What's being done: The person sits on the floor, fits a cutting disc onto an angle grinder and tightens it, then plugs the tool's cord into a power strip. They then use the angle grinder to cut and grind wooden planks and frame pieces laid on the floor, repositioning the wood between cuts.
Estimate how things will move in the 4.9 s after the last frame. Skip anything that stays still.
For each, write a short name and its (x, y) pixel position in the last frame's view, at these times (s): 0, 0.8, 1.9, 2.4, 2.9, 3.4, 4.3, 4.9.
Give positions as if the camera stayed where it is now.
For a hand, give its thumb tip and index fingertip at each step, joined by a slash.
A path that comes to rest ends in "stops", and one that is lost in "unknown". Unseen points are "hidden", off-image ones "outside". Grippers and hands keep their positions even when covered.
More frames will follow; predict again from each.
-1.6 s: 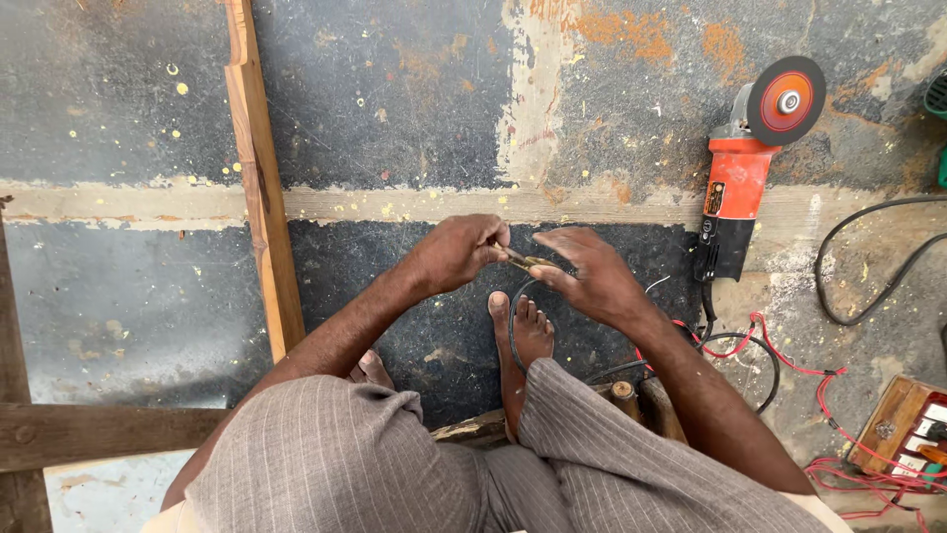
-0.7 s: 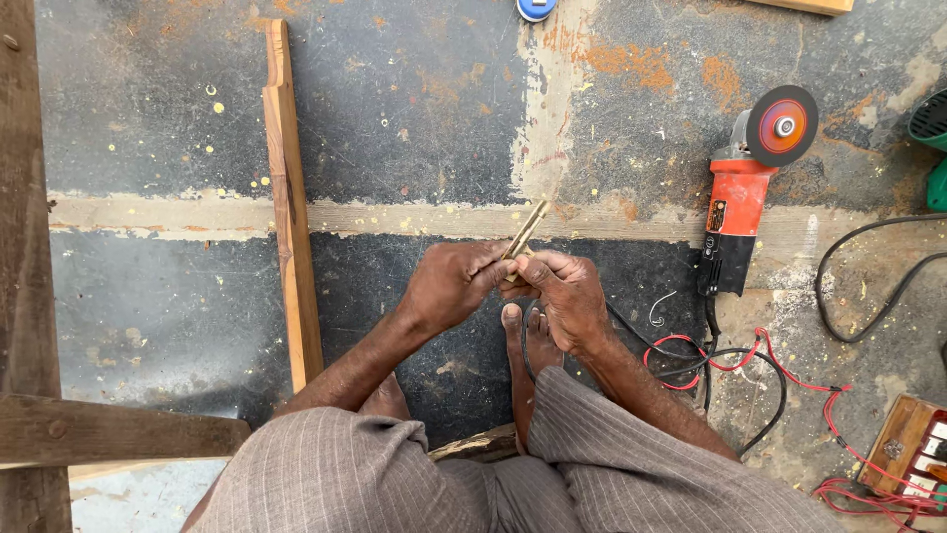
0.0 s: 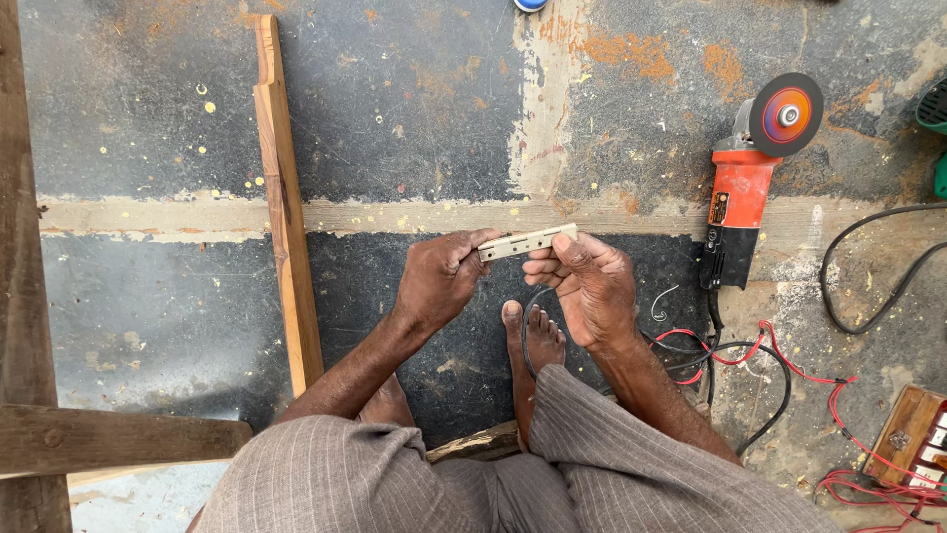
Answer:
brass metal hinge: (527, 241) (520, 238) (376, 153) (484, 159) (518, 125) (526, 144) (625, 137) (622, 139)
thin yellow wooden strip: hidden hidden (516, 88) (530, 134) (494, 159) (487, 180) (460, 197) (460, 197)
left hand: (482, 251)/(493, 229) (488, 242)/(490, 220) (353, 188)/(342, 157) (467, 170)/(461, 155) (503, 144)/(489, 130) (522, 191)/(504, 150) (592, 158)/(593, 140) (596, 155)/(580, 139)
right hand: (567, 243)/(548, 243) (559, 251)/(538, 247) (523, 103)/(480, 68) (517, 154)/(512, 148) (531, 111)/(533, 114) (544, 144)/(543, 146) (689, 223)/(730, 206) (674, 224)/(754, 203)

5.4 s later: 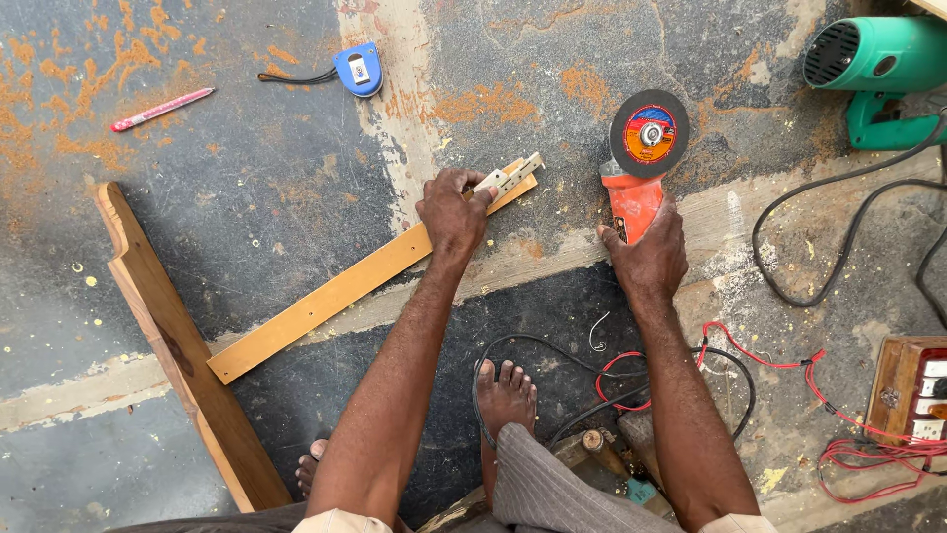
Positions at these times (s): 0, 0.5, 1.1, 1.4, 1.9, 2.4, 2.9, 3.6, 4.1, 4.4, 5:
brass metal hinge: (509, 178) (504, 167) (507, 172) (507, 172) (507, 172) (518, 155) (532, 146) (511, 150) stops
thin yellow wooden strip: (376, 269) (384, 282) (379, 289) stops
orange angle grinder: (636, 204) (635, 205) (755, 251) (689, 242) (725, 244) (707, 280) (636, 228) (610, 195) stops
left hand: (496, 192)/(483, 184) (493, 189)/(469, 160) (672, 384)/(638, 323) (629, 355)/(584, 297) (621, 335)/(607, 335) (502, 168)/(488, 163) (508, 156)/(495, 146) stops
right hand: (598, 233)/(671, 193) (600, 233)/(670, 193) (748, 281)/(705, 216) (661, 243)/(677, 216) (710, 247)/(704, 225) (699, 281)/(678, 259) (626, 247)/(613, 217) (599, 213)/(592, 193) stops

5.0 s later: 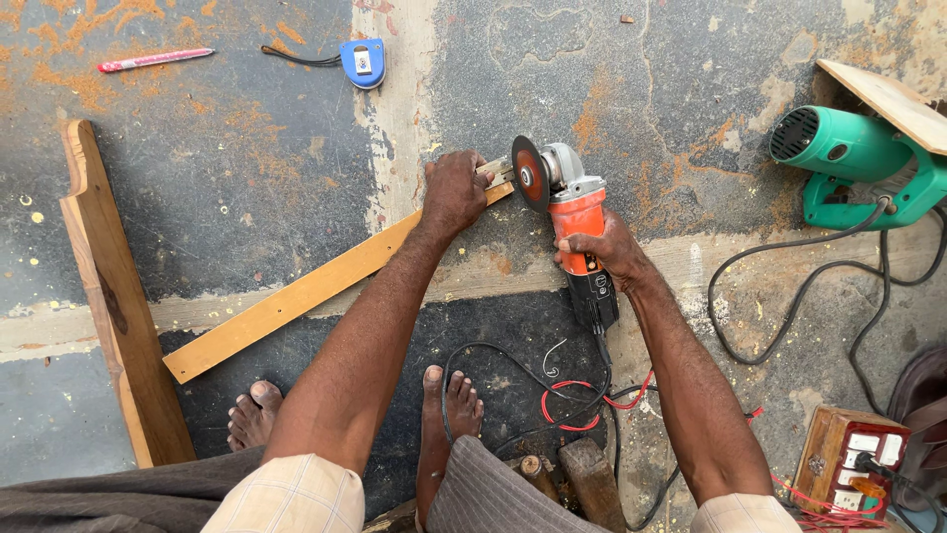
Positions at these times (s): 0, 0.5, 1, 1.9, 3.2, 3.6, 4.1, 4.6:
brass metal hinge: (497, 172) (496, 169) (495, 170) (496, 168) (506, 183) stops
orange angle grinder: (579, 228) (578, 228) (578, 228) (579, 231) (594, 239) (594, 239) (586, 235) (587, 235)
left hand: (492, 173)/(483, 171) (493, 172)/(483, 166) (494, 173)/(483, 165) (495, 170)/(485, 166) (498, 192)/(492, 180) stops
right hand: (565, 243)/(565, 222) (564, 243)/(565, 218) (563, 244)/(565, 218) (564, 247)/(568, 222) (585, 259)/(577, 240) (581, 258)/(579, 236) (574, 253)/(576, 229) (573, 253)/(576, 231)

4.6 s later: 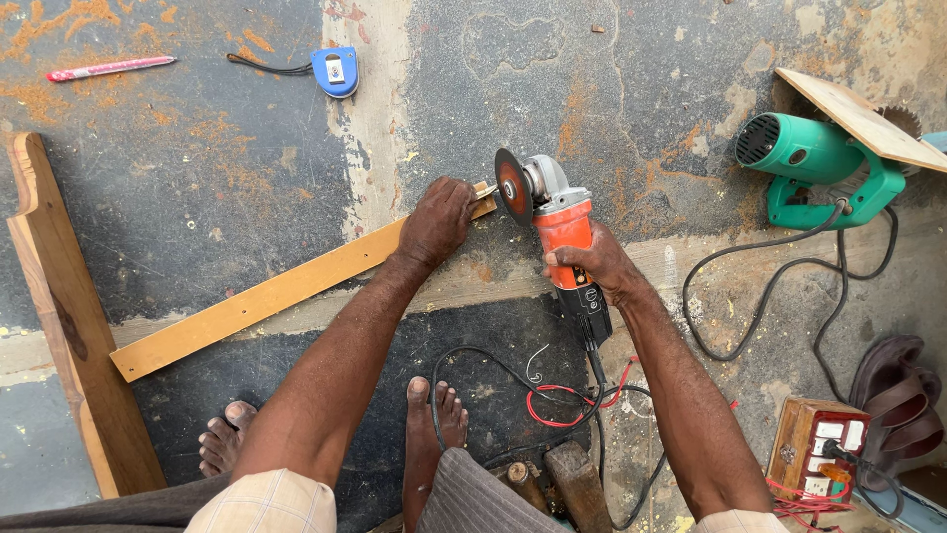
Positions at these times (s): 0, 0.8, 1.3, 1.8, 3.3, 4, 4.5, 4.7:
brass metal hinge: (484, 192) (486, 193) (488, 182) (478, 176) stops
left hand: (476, 200)/(472, 192) (477, 202)/(474, 196) (483, 204)/(474, 195) (473, 185)/(467, 177) (472, 183)/(468, 177) (469, 181)/(468, 178) (469, 182)/(466, 174) (466, 184)/(463, 164)

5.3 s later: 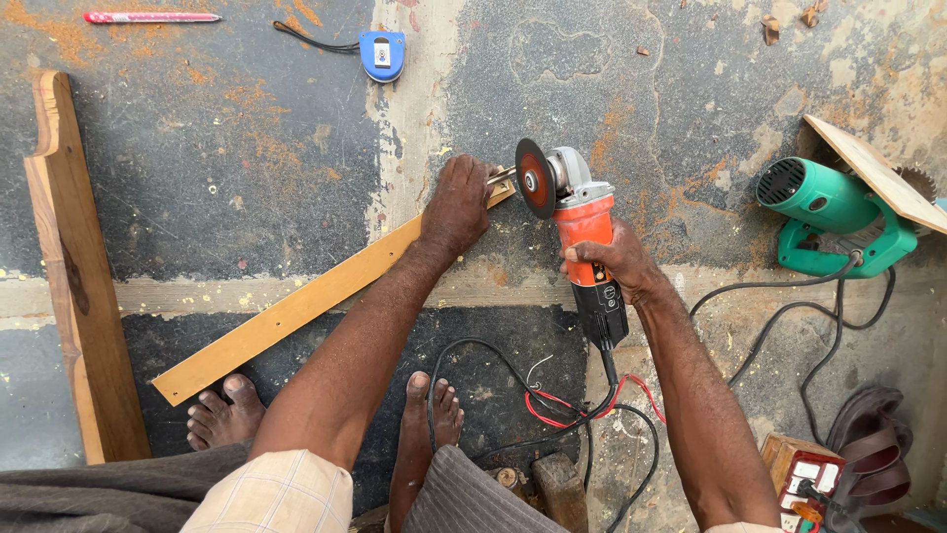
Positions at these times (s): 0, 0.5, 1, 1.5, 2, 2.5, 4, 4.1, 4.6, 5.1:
left hand: (487, 184)/(493, 165) (495, 178)/(492, 172) (495, 177)/(492, 174) (495, 177)/(495, 171) (492, 179)/(491, 172) (490, 184)/(496, 176) (493, 178)/(496, 177) (492, 179)/(495, 177) (495, 179)/(496, 177) (509, 210)/(494, 176)

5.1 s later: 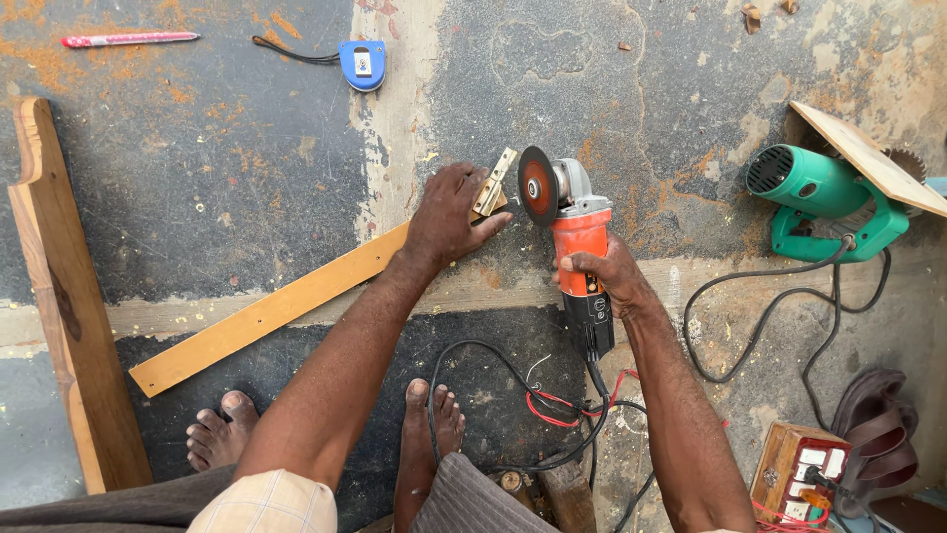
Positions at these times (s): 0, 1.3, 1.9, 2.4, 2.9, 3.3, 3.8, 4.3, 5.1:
left hand: (499, 211)/(482, 177) (478, 208)/(483, 191) (483, 202)/(489, 188) stops
right hand: (569, 262)/(566, 243) (551, 261)/(552, 241) (563, 262)/(563, 240) (554, 262)/(555, 243) (552, 264)/(554, 244) (555, 260)/(557, 238) (551, 256)/(556, 232) stops

